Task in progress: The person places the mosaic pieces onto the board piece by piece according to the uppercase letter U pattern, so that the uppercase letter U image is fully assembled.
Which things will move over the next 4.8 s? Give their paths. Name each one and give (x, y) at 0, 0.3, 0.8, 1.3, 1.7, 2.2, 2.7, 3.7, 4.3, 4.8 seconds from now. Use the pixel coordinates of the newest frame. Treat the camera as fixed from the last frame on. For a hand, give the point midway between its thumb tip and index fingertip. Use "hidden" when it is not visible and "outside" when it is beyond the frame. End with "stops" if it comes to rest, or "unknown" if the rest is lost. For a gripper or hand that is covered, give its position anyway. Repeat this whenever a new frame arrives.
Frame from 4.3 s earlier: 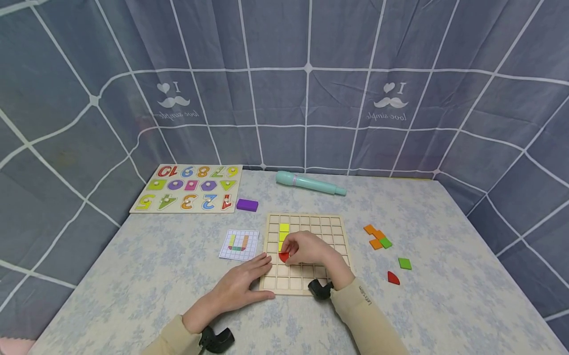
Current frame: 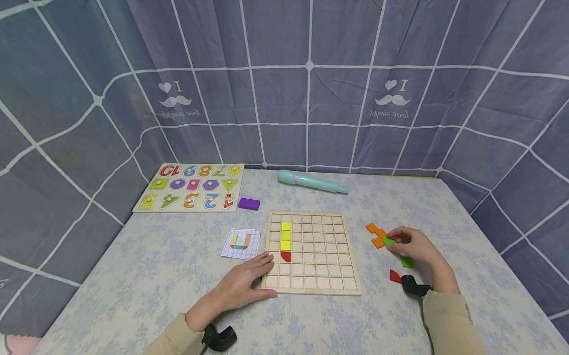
green square tile: (389, 241) (389, 240) (390, 240) (382, 233) (359, 232) (323, 238) (303, 247) (297, 256) stops
right hand: (384, 243) (386, 244) (389, 243) (381, 234) (358, 233) (323, 238) (303, 247) (297, 256) (310, 240) (353, 230)

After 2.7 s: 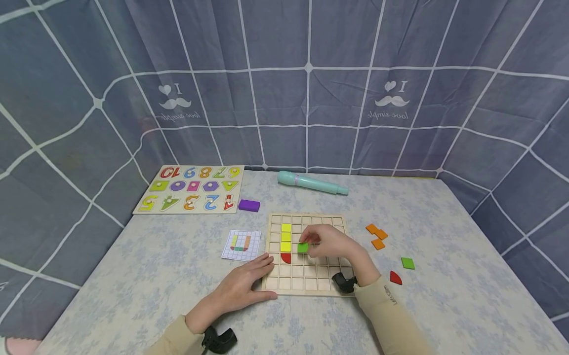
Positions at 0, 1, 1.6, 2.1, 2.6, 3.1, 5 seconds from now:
green square tile: (303, 248) (297, 258) stops
right hand: (303, 248) (297, 258) (310, 241) (353, 232) (381, 238) (395, 247) (399, 260)

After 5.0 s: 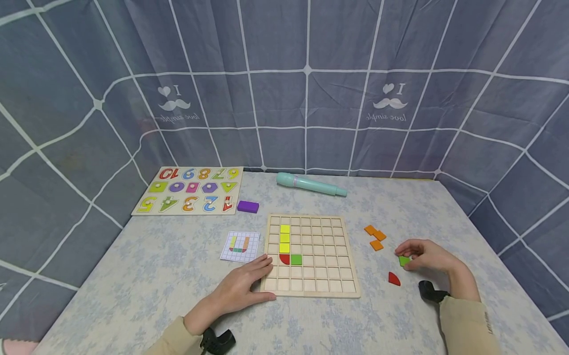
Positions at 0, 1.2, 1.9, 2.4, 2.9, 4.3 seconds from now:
green square tile: (405, 260) (397, 254) (374, 242) (341, 242) (315, 249) (308, 259)
right hand: (397, 261) (390, 253) (368, 241) (334, 242) (308, 250) (311, 250)

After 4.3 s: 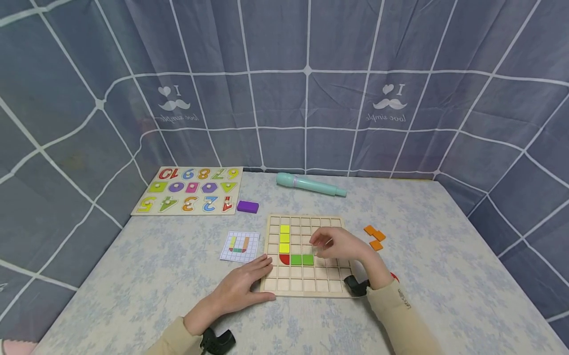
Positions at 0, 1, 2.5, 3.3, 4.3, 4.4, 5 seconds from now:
red quarter-circle tile: (396, 278) (396, 278) (392, 276) (389, 272) (384, 268) stops
right hand: (311, 250) (370, 253) (385, 275) (386, 274) (380, 270) stops

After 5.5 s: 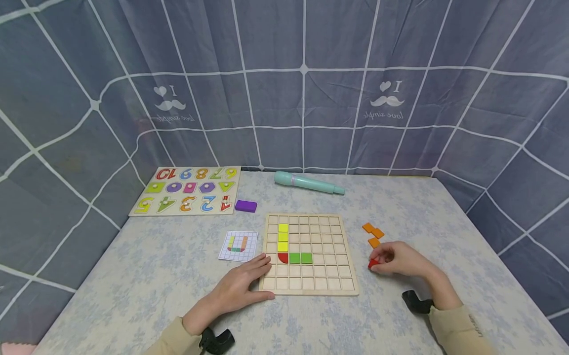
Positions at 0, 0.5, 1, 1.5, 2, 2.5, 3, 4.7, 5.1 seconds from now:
red quarter-circle tile: (373, 262) (353, 258) (327, 256) (319, 256) stops
right hand: (369, 265) (348, 260) (323, 260) (313, 261) (313, 261) (319, 247) (356, 222) (372, 230) (372, 230)

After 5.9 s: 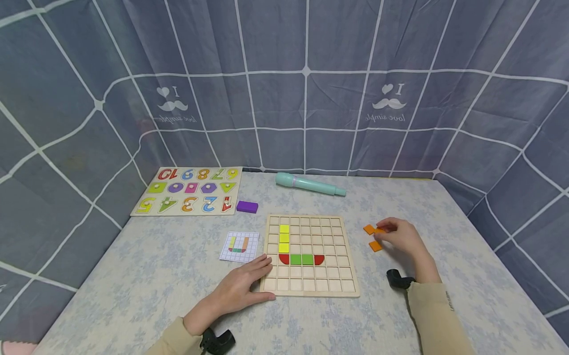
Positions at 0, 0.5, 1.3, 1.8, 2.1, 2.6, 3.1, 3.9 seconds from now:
orange square tile: (380, 231) (363, 227) (325, 253) (320, 256) (320, 254) (319, 247) stops
right hand: (374, 230) (356, 227) (318, 254) (312, 258) (313, 255) (311, 248) (311, 248) (329, 234)

